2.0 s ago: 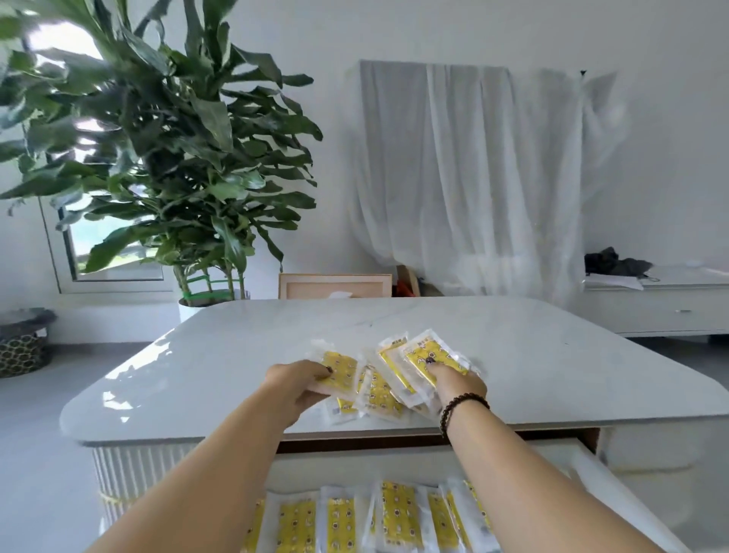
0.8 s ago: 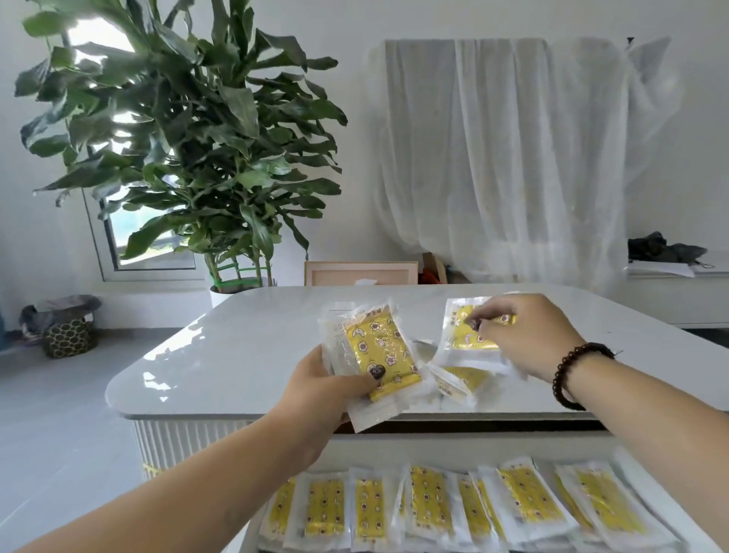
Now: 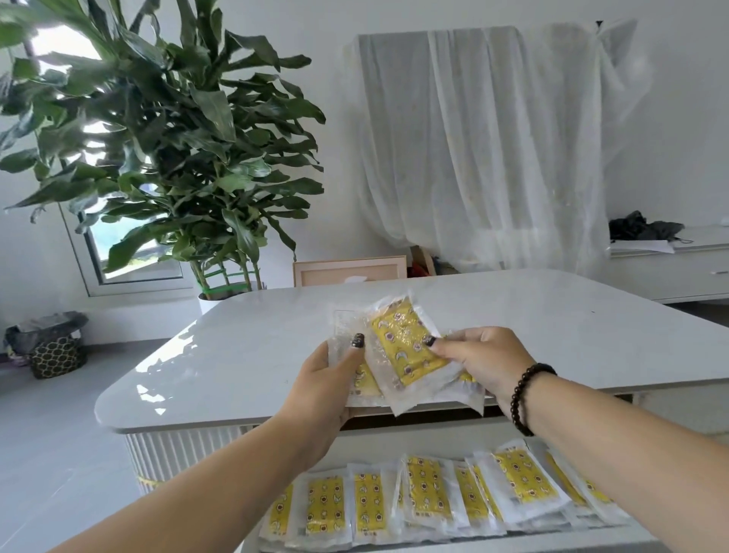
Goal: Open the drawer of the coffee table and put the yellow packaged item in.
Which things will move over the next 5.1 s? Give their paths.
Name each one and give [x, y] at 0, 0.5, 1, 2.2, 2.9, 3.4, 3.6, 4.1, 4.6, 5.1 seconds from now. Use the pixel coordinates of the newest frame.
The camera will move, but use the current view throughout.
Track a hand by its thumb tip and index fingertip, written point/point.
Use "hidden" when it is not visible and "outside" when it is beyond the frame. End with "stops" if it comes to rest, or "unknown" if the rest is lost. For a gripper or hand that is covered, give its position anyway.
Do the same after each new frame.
stack of yellow packets: [359, 365] [364, 353] [353, 377] [384, 346] [394, 334] [381, 332] [379, 329] [384, 331] [386, 332] [396, 341]
stack of yellow packets: hidden [443, 355] [441, 354] [402, 321] [437, 322] [417, 336] [413, 337] [418, 339] [436, 322] [451, 315]
left hand: [361, 349]/[372, 346] [372, 368]/[354, 350] [349, 382]/[357, 359] [384, 326]/[394, 340] [380, 336]/[382, 334] [386, 334]/[392, 334] [386, 334]/[393, 329] [396, 334]/[402, 337] [390, 338]/[350, 297] [396, 344]/[383, 317]
right hand: [424, 345]/[431, 350] [436, 343]/[435, 352] [435, 353]/[448, 349] [412, 335]/[398, 306] [439, 315]/[447, 316] [417, 330]/[420, 322] [412, 330]/[420, 316] [403, 330]/[413, 324] [421, 324]/[428, 311] [435, 312]/[439, 300]

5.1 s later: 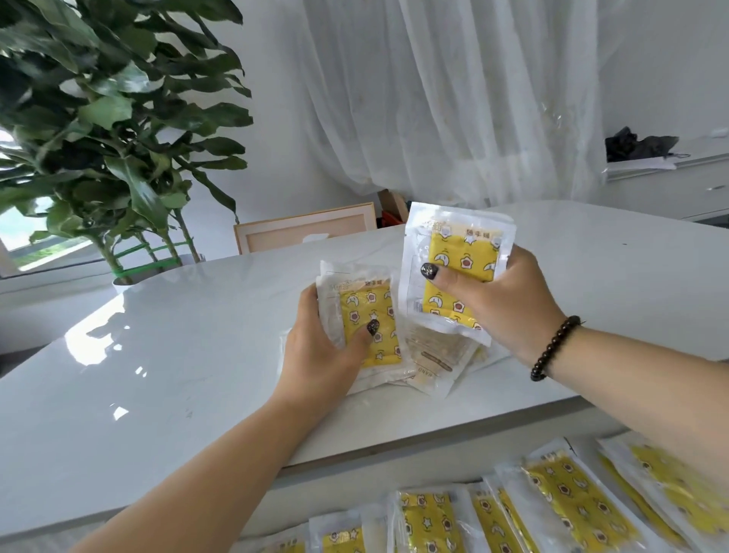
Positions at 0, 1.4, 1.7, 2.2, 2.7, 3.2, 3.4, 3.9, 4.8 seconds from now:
stack of yellow packets: [367, 325] outside outside outside outside [355, 544] stops
stack of yellow packets: [458, 274] [517, 512] [524, 518] [525, 523] [527, 521] [524, 521] [521, 510] stops
stack of yellow packets: hidden [353, 337] [353, 337] [353, 337] [353, 337] [353, 337] [353, 337] [360, 330] [373, 318]
left hand: [367, 329]/[341, 288] outside/[338, 513] outside/[294, 507] outside/[332, 486] outside/[347, 502] outside/[308, 503] [312, 516]/[321, 497] [370, 335]/[340, 319] [382, 327]/[351, 302]
right hand: [429, 271]/[435, 249] [515, 513]/[513, 440] [514, 513]/[514, 489] outside/[500, 500] outside/[497, 502] outside/[490, 489] [489, 535]/[471, 462] [386, 360]/[416, 312] [450, 270]/[445, 275]

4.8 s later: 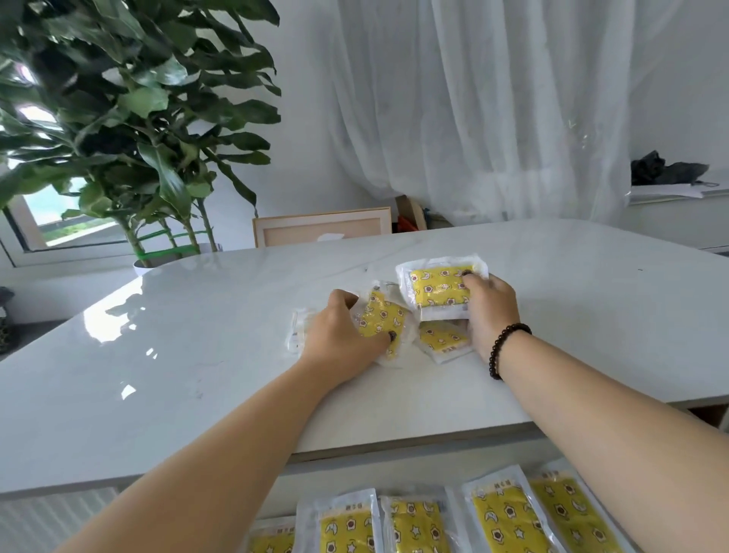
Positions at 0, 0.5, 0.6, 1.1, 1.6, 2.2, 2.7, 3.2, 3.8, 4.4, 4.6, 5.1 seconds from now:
stack of yellow packets: [382, 320] [347, 289] [349, 289] [384, 320] [351, 299] [311, 286] [302, 285] [305, 284] [303, 285] [311, 284] [321, 278] [320, 281]
stack of yellow packets: hidden hidden hidden [495, 309] [458, 302] [467, 284] [385, 291] [371, 320] [371, 313] [420, 278] [402, 276] [389, 274]
left hand: [389, 330]/[361, 303] [352, 304]/[338, 291] [350, 305]/[341, 290] [392, 329]/[369, 298] [349, 300]/[338, 292] [310, 288]/[300, 290] [292, 292]/[289, 294] [295, 290]/[291, 292] [293, 289]/[290, 292] [331, 285]/[306, 289] [338, 294]/[316, 288] [332, 281]/[312, 280]
right hand: [461, 281]/[456, 285] [438, 285]/[446, 272] [429, 291]/[437, 270] [400, 309]/[401, 277] [461, 310]/[481, 292] [476, 268]/[486, 266] [391, 283]/[398, 295] [358, 318]/[394, 301] [358, 321]/[373, 302] [424, 288]/[426, 279] [404, 276]/[412, 278] [389, 284]/[406, 271]

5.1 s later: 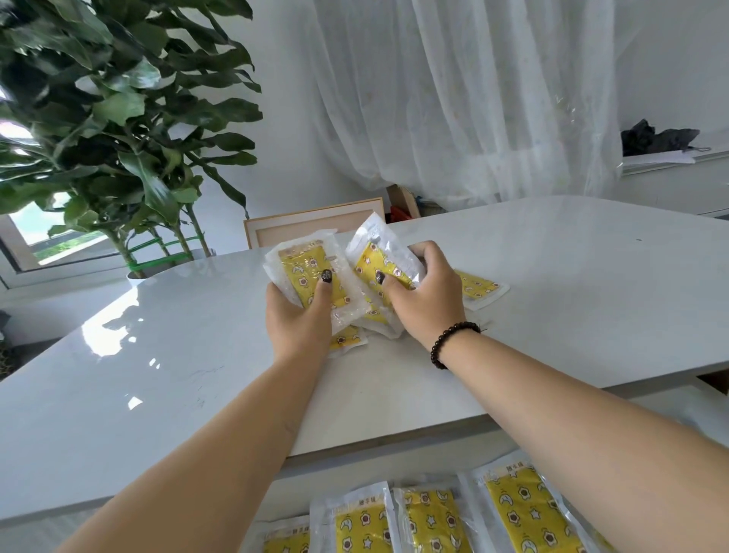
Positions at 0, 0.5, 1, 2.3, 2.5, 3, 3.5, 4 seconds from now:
stack of yellow packets: [314, 277] [333, 273] [328, 281] [228, 365] [230, 366] [229, 368] [234, 377] [247, 388]
stack of yellow packets: [384, 265] [388, 279] [383, 281] outside outside outside outside outside
left hand: [326, 276]/[306, 277] [346, 282]/[329, 277] [340, 280]/[317, 270] [224, 356]/[221, 350] [229, 358]/[228, 349] [229, 360]/[231, 348] [239, 366]/[231, 353] [241, 380]/[250, 349]
right hand: [385, 275]/[401, 260] [382, 280]/[396, 261] [379, 279]/[391, 262] outside outside/[310, 537] outside [239, 524]/[273, 548] [255, 392]/[257, 365]

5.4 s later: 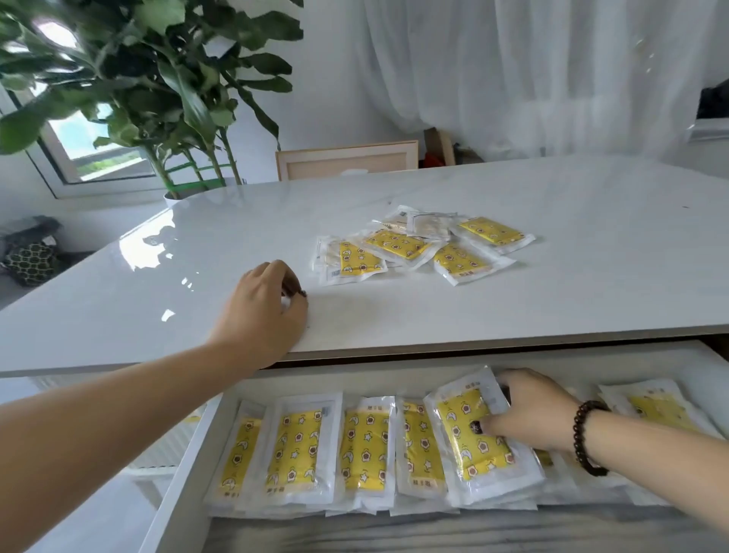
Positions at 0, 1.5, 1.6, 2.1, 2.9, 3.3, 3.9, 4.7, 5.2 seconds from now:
stack of yellow packets: [355, 259] [362, 251] [362, 250] [349, 221] [363, 212] [372, 225] [294, 208] [326, 210] [332, 212]
left hand: [295, 291]/[297, 291] [357, 246]/[327, 232] [367, 249]/[327, 227] [356, 253]/[337, 220] [356, 244]/[362, 225] [355, 226]/[367, 220] [301, 221]/[291, 213] [338, 218]/[325, 215] [338, 221]/[329, 220]
right hand: [474, 428]/[477, 416] [406, 247]/[410, 235] [412, 237]/[419, 235] [391, 252]/[409, 234] [413, 206]/[412, 218] [395, 222]/[406, 237] [375, 254]/[373, 243] [382, 255]/[392, 237] [369, 266]/[401, 231]

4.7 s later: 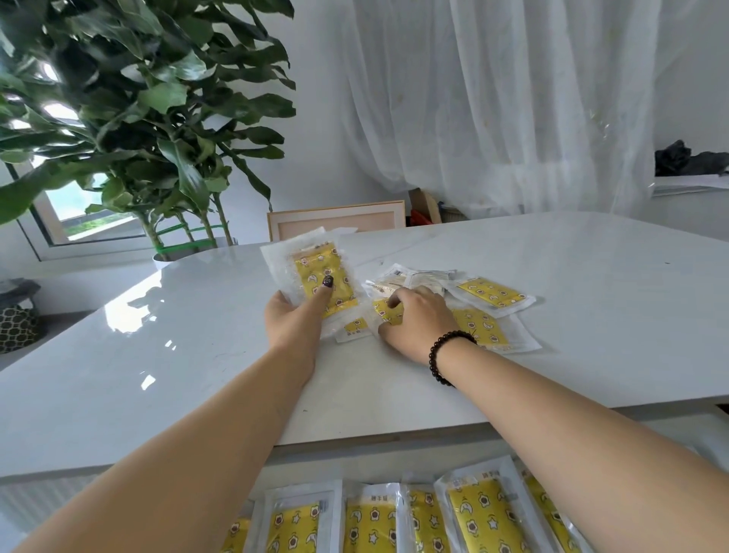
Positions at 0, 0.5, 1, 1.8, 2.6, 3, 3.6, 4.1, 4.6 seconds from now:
stack of yellow packets: [321, 279] [328, 281] [295, 280] [343, 290] [351, 299] [358, 287] [372, 308] [365, 287] [368, 292]
stack of yellow packets: [390, 309] [374, 308] [392, 283] [384, 294] [387, 299] [393, 294] [408, 275] stops
left hand: [333, 286]/[320, 284] [334, 290]/[324, 288] [304, 285]/[292, 286] [340, 280]/[336, 308] [352, 278]/[351, 311] [361, 291]/[361, 299] [377, 310]/[347, 264] [366, 289]/[344, 282] [376, 304]/[352, 279]
right hand: [379, 322]/[388, 302] [367, 335]/[397, 295] [377, 288]/[383, 286] [359, 296]/[380, 283] [387, 276]/[398, 279] [381, 278]/[391, 278] [404, 278]/[416, 270] [405, 278]/[409, 267] [403, 277]/[406, 267]

